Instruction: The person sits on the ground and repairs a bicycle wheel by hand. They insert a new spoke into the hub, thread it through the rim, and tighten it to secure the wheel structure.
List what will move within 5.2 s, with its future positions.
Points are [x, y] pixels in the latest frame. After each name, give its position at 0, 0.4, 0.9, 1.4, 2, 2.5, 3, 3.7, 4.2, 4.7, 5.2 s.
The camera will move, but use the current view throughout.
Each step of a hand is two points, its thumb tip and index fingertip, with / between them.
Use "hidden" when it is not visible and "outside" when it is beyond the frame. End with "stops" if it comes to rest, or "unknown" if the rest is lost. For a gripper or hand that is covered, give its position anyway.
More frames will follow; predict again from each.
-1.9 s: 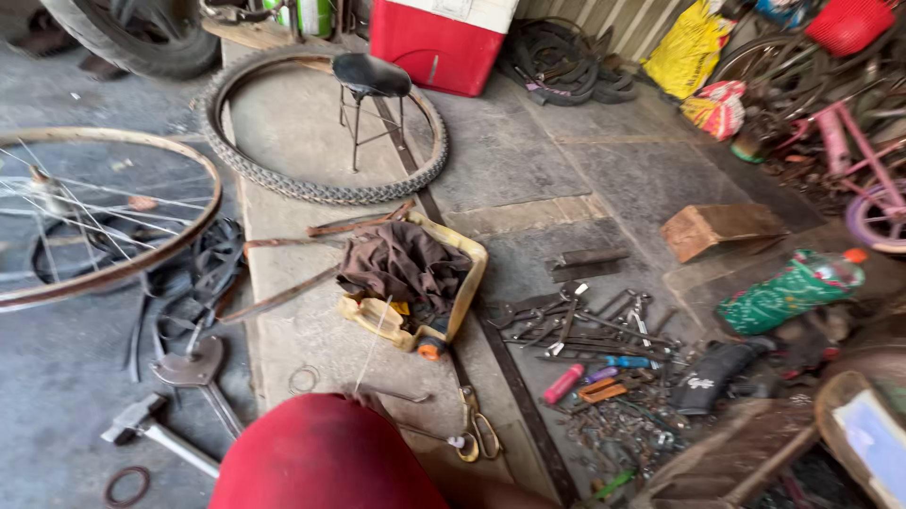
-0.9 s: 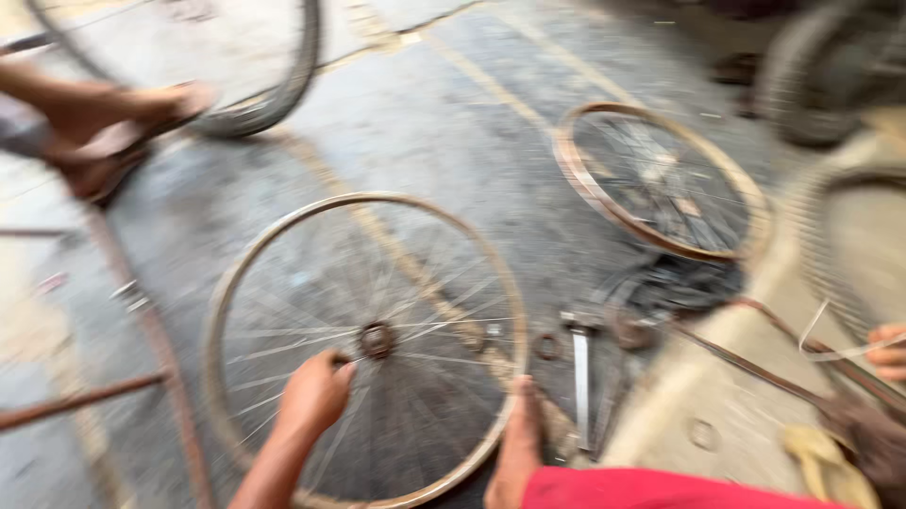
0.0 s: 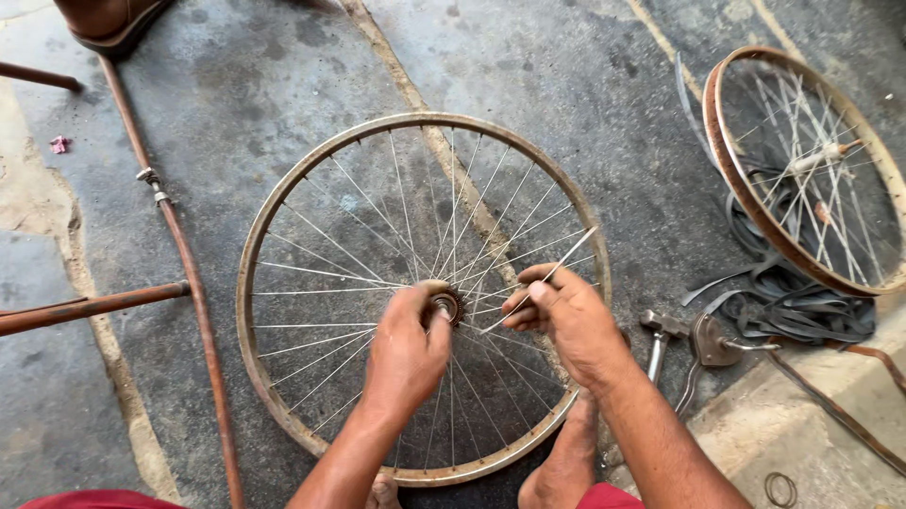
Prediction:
bent wire spoke with hooked end: [541, 281] [510, 303] [588, 286] [560, 293] [535, 306] [518, 268] [506, 252] [487, 255] [496, 230] stops
left hand: [443, 314]/[441, 289] [457, 327]/[461, 320] [390, 296]/[383, 293] [424, 302]/[414, 295] [421, 297]/[410, 299] [411, 314]/[397, 283] [444, 329]/[413, 284] [443, 329]/[414, 284] [443, 328]/[414, 285] [444, 328]/[414, 286] [459, 330]/[436, 296]
right hand: [536, 286]/[520, 280] [532, 291]/[542, 260] [550, 283]/[537, 281] [523, 297]/[510, 292] [495, 312]/[488, 306] [471, 289]/[469, 287] [473, 283]/[466, 278] [462, 281]/[453, 280] [468, 273]/[459, 274] stops

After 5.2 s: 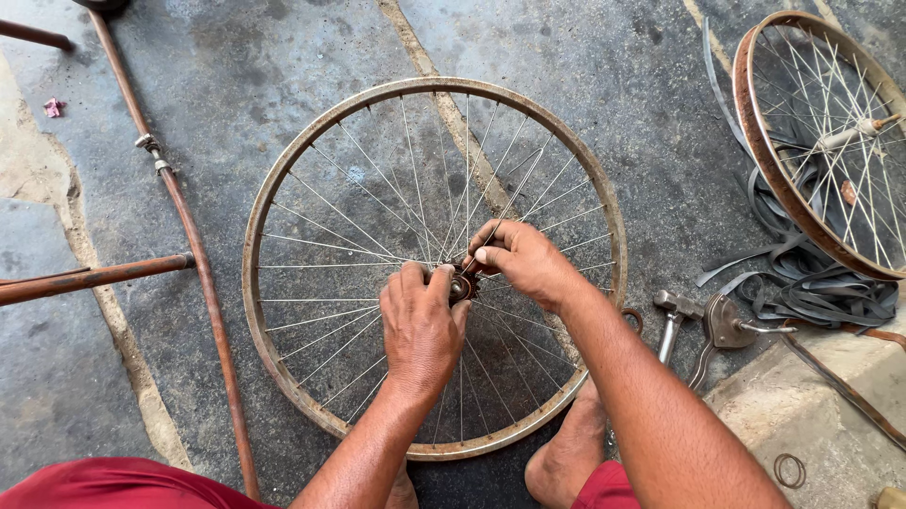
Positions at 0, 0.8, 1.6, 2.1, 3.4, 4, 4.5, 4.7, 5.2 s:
bent wire spoke with hooked end: [505, 209] [547, 248] [706, 305] [649, 271] [539, 272] [534, 279] [549, 281] stops
thin silver washer: hidden [452, 291] [644, 297] hidden [634, 319] stops
left hand: [467, 306]/[444, 271] [443, 289]/[444, 283] [389, 270]/[384, 264] [450, 326]/[424, 262] [461, 322]/[435, 264] stops
right hand: [478, 253]/[470, 250] [508, 272]/[499, 263] [650, 286]/[651, 290] [587, 254]/[578, 238] [488, 273]/[486, 272] [484, 277]/[481, 273] [485, 268]/[484, 271] [485, 265]/[484, 268] [492, 275]/[489, 274]

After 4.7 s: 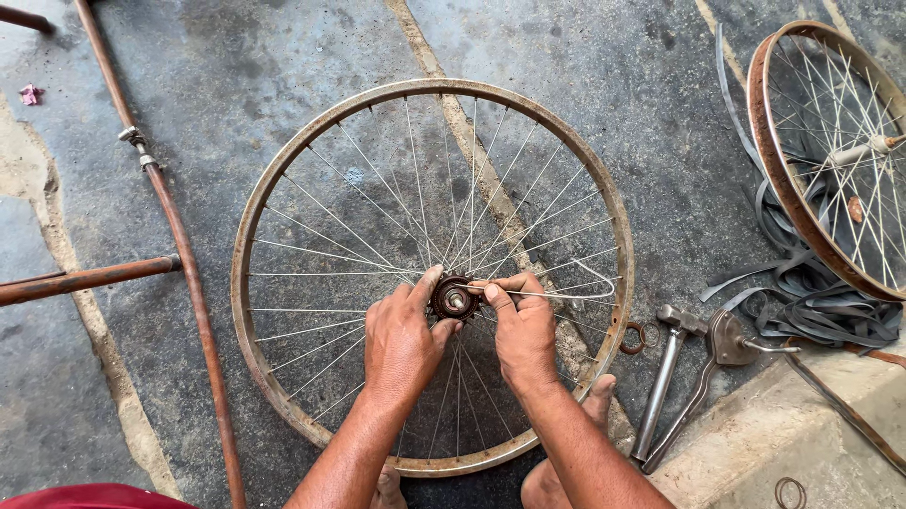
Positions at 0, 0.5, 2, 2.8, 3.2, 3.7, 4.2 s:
bent wire spoke with hooked end: [549, 294] [552, 297] [551, 294] [540, 297] [541, 301] [541, 298] [573, 304]
left hand: [459, 329]/[433, 269] [459, 328]/[434, 269] [464, 327]/[436, 267] [465, 326]/[432, 269] [467, 324]/[431, 270] [468, 326]/[433, 273] [436, 335]/[410, 255]
right hand: [486, 276]/[485, 278] [493, 285]/[489, 284] [495, 280]/[491, 281] [486, 285]/[483, 282] [487, 287]/[486, 285] [486, 287]/[483, 284] [522, 290]/[518, 292]

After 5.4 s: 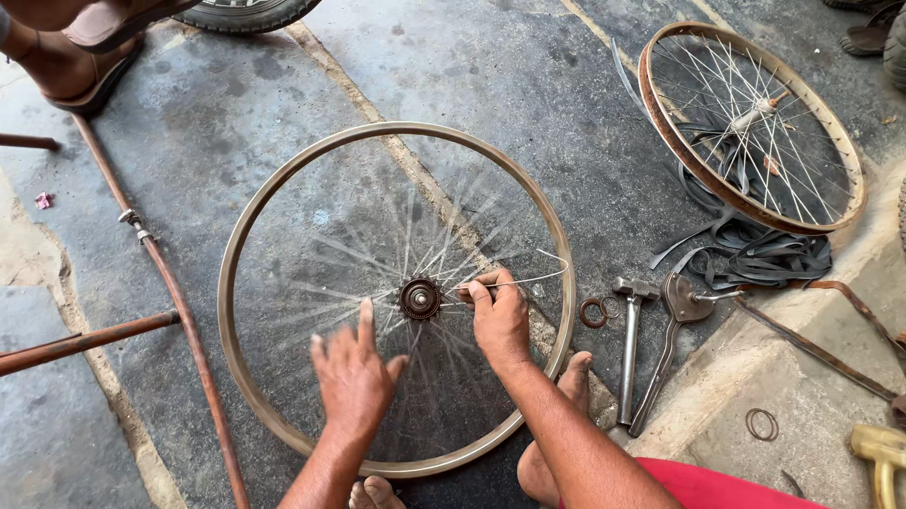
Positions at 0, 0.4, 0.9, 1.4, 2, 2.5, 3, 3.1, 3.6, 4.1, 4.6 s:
bent wire spoke with hooked end: [521, 281] [516, 289] [504, 301] [485, 318] [512, 308] [517, 296] [525, 275] [526, 275] [541, 273] [541, 274] [546, 298]
left hand: [404, 353]/[356, 297] [418, 347]/[373, 307] [434, 340]/[397, 292] [437, 338]/[402, 291] [438, 337]/[404, 292] [443, 334]/[404, 286] [437, 296]/[426, 281] [429, 288]/[433, 285] [413, 284]/[422, 268] [416, 301]/[430, 270] [379, 284]/[384, 286]
right hand: [470, 272]/[469, 275] [465, 281]/[463, 283] [454, 298]/[450, 295] [446, 300]/[445, 296] [455, 285]/[454, 284] [466, 278]/[463, 280] [468, 279]/[466, 277] [465, 280]/[464, 279] [484, 267]/[477, 260] [492, 264]/[479, 254] [500, 269]/[488, 260]

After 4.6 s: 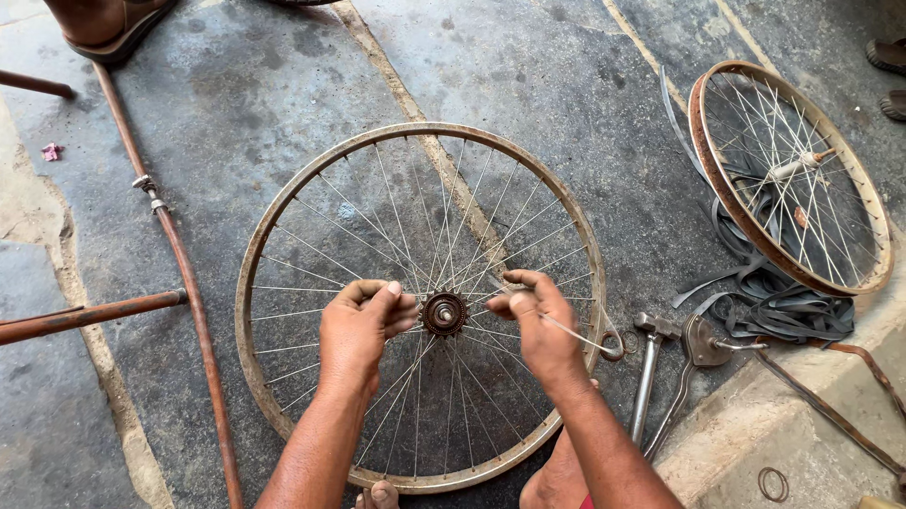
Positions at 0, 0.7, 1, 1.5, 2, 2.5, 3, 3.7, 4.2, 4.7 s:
bent wire spoke with hooked end: [563, 327] [519, 312] [512, 322] [531, 309] [515, 319] [513, 320] [510, 315] [525, 312] [511, 327] [524, 300]
left hand: [392, 287]/[396, 289] [409, 329]/[406, 295] [419, 333]/[409, 290] [423, 335]/[413, 294] [440, 348]/[423, 290] stops
right hand: [520, 290]/[508, 279] [469, 300]/[470, 297] [465, 303]/[465, 299] [477, 298]/[474, 299] [473, 303]/[474, 301] [469, 301]/[469, 299] [466, 301]/[464, 300] [474, 293]/[471, 293] [468, 307]/[465, 307] [468, 295]/[466, 296]

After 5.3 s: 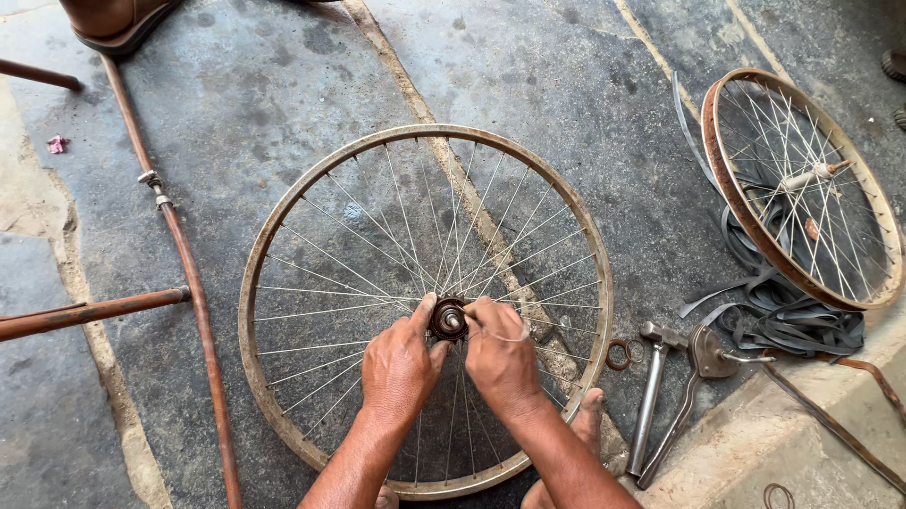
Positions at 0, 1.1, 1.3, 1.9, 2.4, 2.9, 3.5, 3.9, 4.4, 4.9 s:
bent wire spoke with hooked end: [501, 335] [516, 331] [521, 328] [531, 306] [517, 327] [540, 311] [579, 318] [643, 309] [499, 391] [499, 367]
left hand: [446, 349]/[425, 294] [445, 351]/[424, 295] [445, 350]/[425, 295] [446, 349]/[427, 295] [446, 350]/[423, 294] [447, 348]/[423, 293] [466, 294]/[467, 289] [361, 239]/[410, 265] [377, 257]/[464, 261] [425, 285]/[450, 247]
right hand: [469, 314]/[467, 310] [478, 315]/[474, 311] [479, 316]/[473, 312] [473, 303]/[472, 301] [476, 313]/[473, 309] [496, 306]/[490, 309] [539, 308]/[510, 312] [583, 271]/[546, 261] [467, 324]/[468, 297] [462, 332]/[472, 320]

